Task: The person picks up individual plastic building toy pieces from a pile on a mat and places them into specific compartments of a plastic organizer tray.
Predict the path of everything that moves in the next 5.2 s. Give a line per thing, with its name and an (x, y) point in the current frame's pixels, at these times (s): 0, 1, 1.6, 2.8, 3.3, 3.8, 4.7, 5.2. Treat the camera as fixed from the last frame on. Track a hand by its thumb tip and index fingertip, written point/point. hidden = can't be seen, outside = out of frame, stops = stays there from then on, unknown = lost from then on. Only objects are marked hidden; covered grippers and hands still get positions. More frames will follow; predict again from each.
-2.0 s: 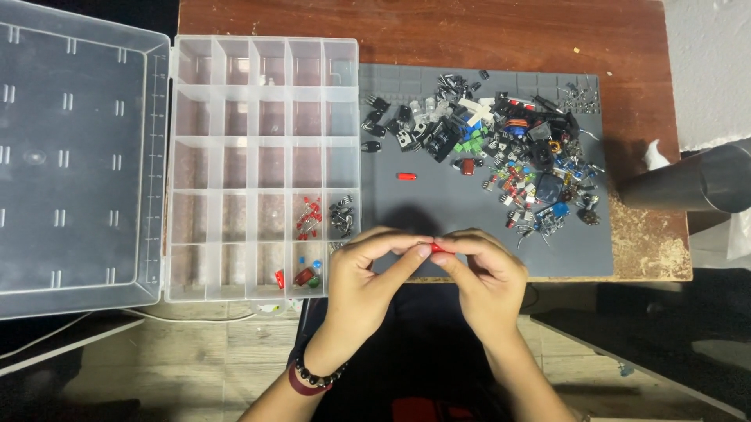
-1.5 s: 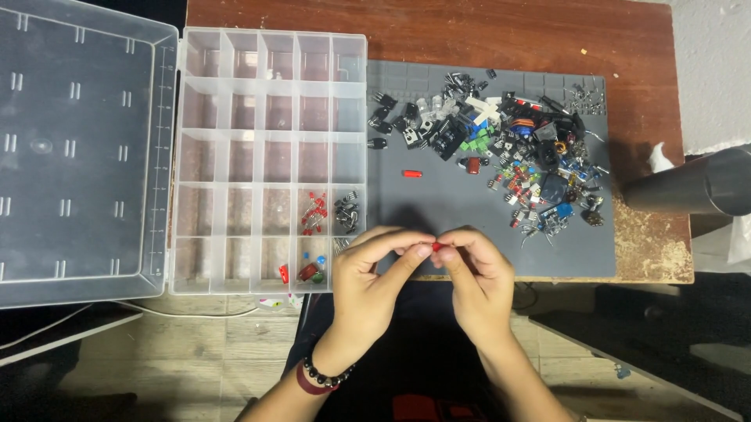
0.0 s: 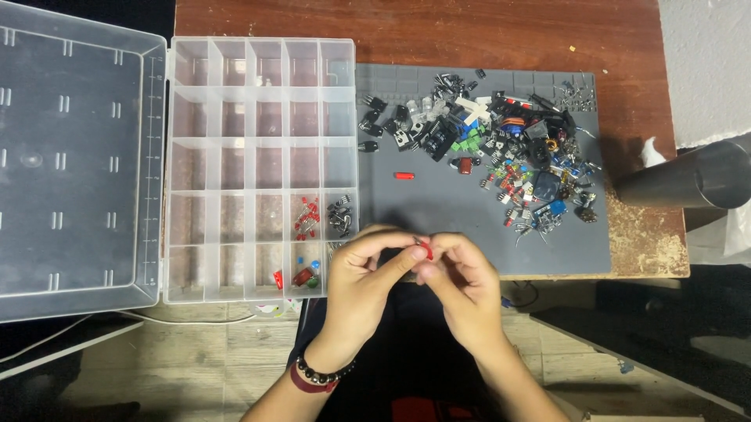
small red plastic piece: (426, 250) (434, 254) (420, 244) (426, 252) (346, 224) (247, 213) hidden hidden
left hand: (422, 251)/(423, 243) (426, 256)/(437, 239) (423, 250)/(416, 241) (431, 262)/(430, 250) (350, 231)/(352, 215) (261, 220)/(242, 213) (283, 271)/(275, 270) (342, 251)/(330, 243)
right hand: (423, 265)/(426, 261) (439, 249)/(439, 286) (419, 262)/(420, 249) (434, 258)/(421, 275) (462, 222)/(449, 229) (477, 210)/(467, 213) (460, 210)/(454, 214) (434, 200)/(426, 175)

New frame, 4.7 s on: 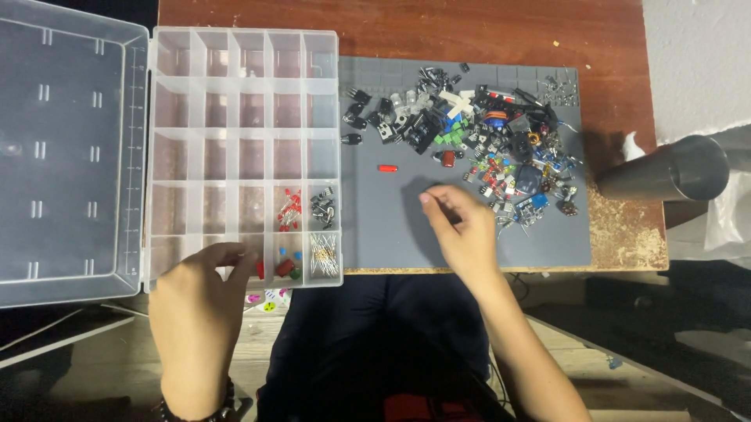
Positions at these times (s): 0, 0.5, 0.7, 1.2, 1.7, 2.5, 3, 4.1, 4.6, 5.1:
red oblong plastic piece: (387, 168) (387, 168) (393, 171) (402, 181) (407, 187) (416, 198) (415, 213) (411, 219) (406, 220) (412, 227)
left hand: (249, 255)/(243, 255) (304, 235)/(294, 228) (319, 239)/(313, 235) (347, 240)/(336, 235) (375, 214)/(368, 209) (403, 202)/(414, 175) (402, 206)/(420, 189) (402, 219)/(415, 202) (400, 215)/(402, 207) (407, 227)/(415, 210)
right hand: (426, 197)/(421, 201) (400, 187)/(392, 163) (403, 185)/(393, 165) (394, 187)/(391, 172) (415, 184)/(403, 175) (412, 197)/(426, 168) (406, 214)/(424, 189) (423, 213)/(416, 194) (406, 223)/(400, 201) (415, 219)/(423, 228)

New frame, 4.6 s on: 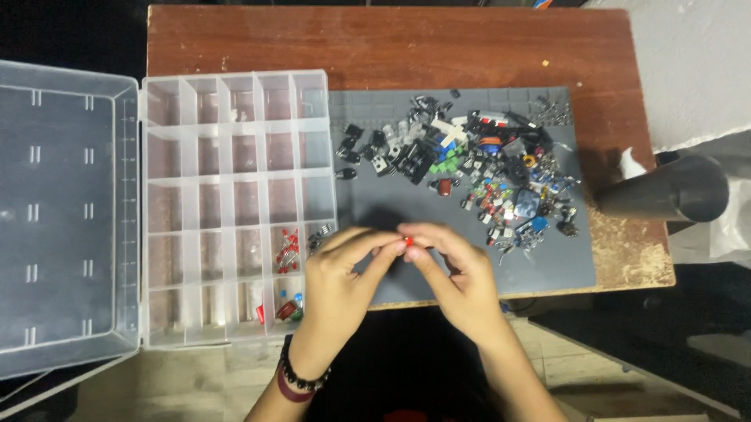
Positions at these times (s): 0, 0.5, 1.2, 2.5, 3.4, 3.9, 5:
red oblong plastic piece: (408, 241) (414, 248) hidden (419, 257) (413, 265) (211, 319) (255, 315)
left hand: (402, 244)/(404, 236) (410, 256)/(418, 239) (416, 260)/(420, 233) (410, 262)/(414, 258) (410, 270)/(423, 248) (221, 325)/(209, 317) (291, 279)/(284, 261)
right hand: (409, 251)/(402, 229) (418, 244)/(426, 253) (418, 250)/(416, 221) (426, 263)/(422, 246) (423, 260)/(407, 277) (436, 256)/(426, 252) (446, 195)/(445, 174)

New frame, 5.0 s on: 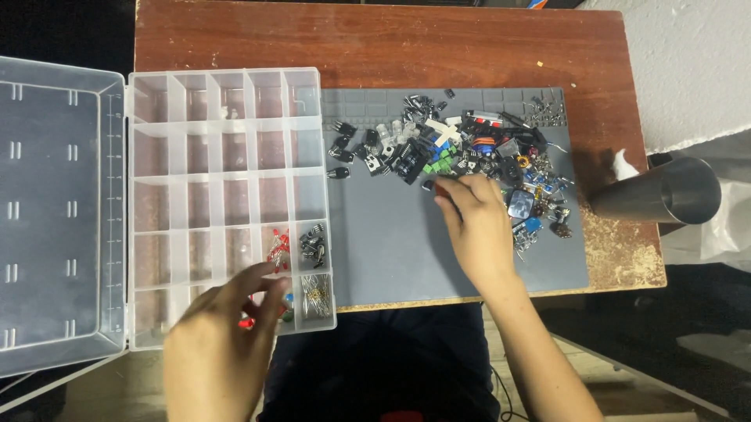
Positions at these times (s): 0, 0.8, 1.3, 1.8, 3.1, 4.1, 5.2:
reddish-brown capacitor-like piece: (441, 188) (417, 243) (406, 249) (409, 255) (427, 257) (427, 253) (421, 255)
left hand: (282, 287)/(275, 267) (405, 258)/(412, 233) (406, 253)/(408, 257) (412, 264)/(404, 242) (423, 262)/(430, 239) (420, 269)/(424, 242) (412, 263)/(418, 244)
right hand: (441, 200)/(440, 179) (413, 256)/(412, 249) (416, 260)/(413, 242) (425, 260)/(421, 250) (438, 252)/(420, 266) (427, 261)/(435, 252) (426, 262)/(424, 244)

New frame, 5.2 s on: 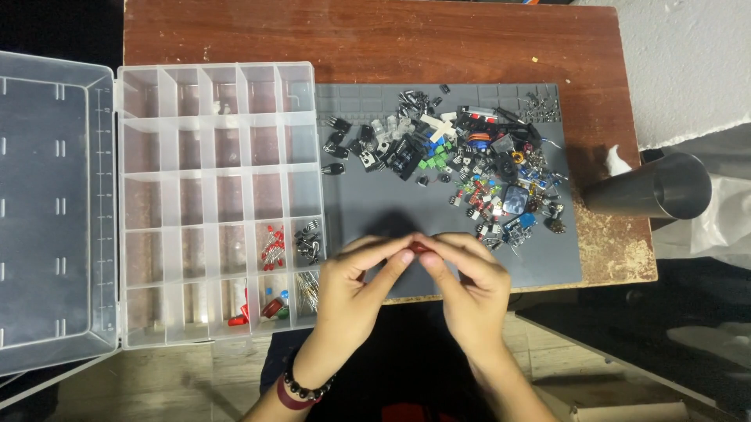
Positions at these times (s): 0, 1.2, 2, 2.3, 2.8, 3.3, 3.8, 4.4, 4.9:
left hand: (408, 257)/(415, 238) (414, 253)/(413, 252) (413, 262)/(409, 249) (404, 255)/(412, 246) (416, 264)/(417, 238) (401, 252)/(402, 243) (415, 262)/(422, 242) (416, 265)/(415, 262) (410, 258)/(412, 256)
right hand: (423, 255)/(420, 238) (429, 255)/(426, 239) (426, 255)/(417, 244) (424, 252)/(417, 242) (421, 251)/(421, 272) (414, 259)/(420, 231) (428, 256)/(430, 245) (426, 260)/(425, 259) (418, 266)/(416, 251)

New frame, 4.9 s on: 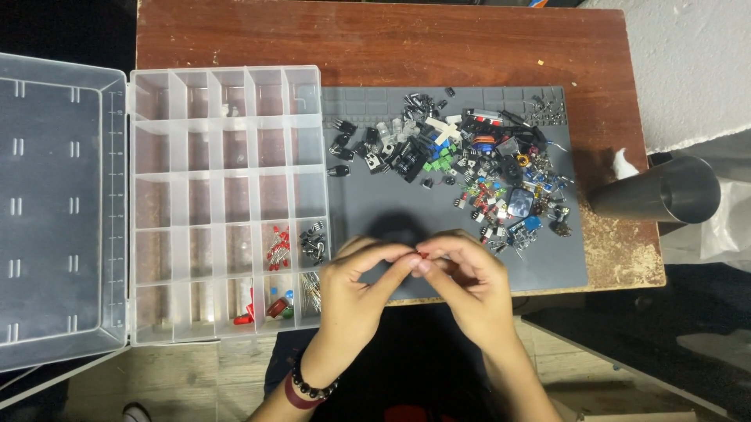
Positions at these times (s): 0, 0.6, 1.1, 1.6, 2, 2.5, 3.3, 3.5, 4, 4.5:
reddish-brown capacitor-like piece: (421, 256) (422, 255) (415, 249) (413, 258) (333, 276) (317, 277) (291, 278) (285, 278) stops
tiny black and silver piece: (460, 204) (460, 204) (460, 204) (460, 204) (460, 204) (460, 204) (460, 204) (460, 204) (460, 192) (422, 237)
left hand: (414, 257)/(415, 256) (420, 263)/(420, 251) (415, 264)/(417, 239) (409, 267)/(409, 245) (337, 290)/(333, 273) (269, 303)/(266, 292) (320, 282)/(317, 277) (367, 281)/(363, 280) (407, 274)/(407, 275) (406, 263)/(424, 237)
right hand: (421, 266)/(420, 250) (430, 256)/(431, 256) (424, 255)/(423, 248) (421, 257)/(418, 277) (396, 272)/(397, 278) (408, 271)/(410, 281) (452, 194)/(452, 181) (459, 205)/(464, 193) (469, 200)/(462, 190) (430, 237)/(425, 233)

